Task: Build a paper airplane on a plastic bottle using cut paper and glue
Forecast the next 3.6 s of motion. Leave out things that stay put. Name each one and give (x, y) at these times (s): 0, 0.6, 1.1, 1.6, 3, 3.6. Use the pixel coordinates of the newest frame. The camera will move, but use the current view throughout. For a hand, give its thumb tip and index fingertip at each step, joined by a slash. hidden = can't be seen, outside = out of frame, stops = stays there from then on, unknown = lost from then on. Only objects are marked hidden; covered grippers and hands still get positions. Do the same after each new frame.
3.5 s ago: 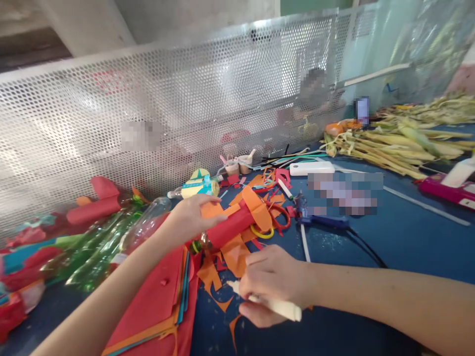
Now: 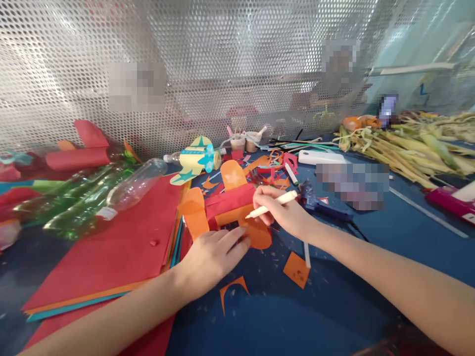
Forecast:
red and orange paper bottle airplane: (229, 207) (222, 196) (227, 190) (225, 193) (234, 215) (234, 214)
white marker pen: (272, 205) (287, 199) (277, 223) (283, 207) (279, 231) (284, 230)
left hand: (241, 246)/(249, 242) (229, 236)/(246, 218) (230, 200)/(232, 194) (224, 203)/(234, 200) (251, 268)/(258, 247) (251, 267)/(258, 247)
right hand: (254, 198)/(262, 212) (273, 186)/(276, 200) (270, 195)/(263, 225) (275, 187)/(273, 210) (259, 230)/(273, 233) (265, 227)/(278, 232)

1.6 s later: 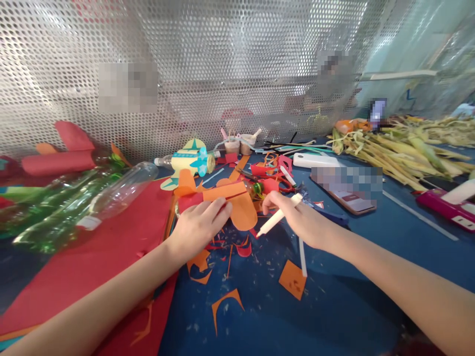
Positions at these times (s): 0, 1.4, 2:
red and orange paper bottle airplane: (218, 200) (228, 222) (228, 222)
white marker pen: (279, 215) (276, 240) (280, 238)
left hand: (218, 211)/(229, 206) (246, 281)/(253, 257) (246, 279)/(253, 256)
right hand: (270, 194)/(269, 218) (255, 239)/(269, 242) (261, 236)/(275, 240)

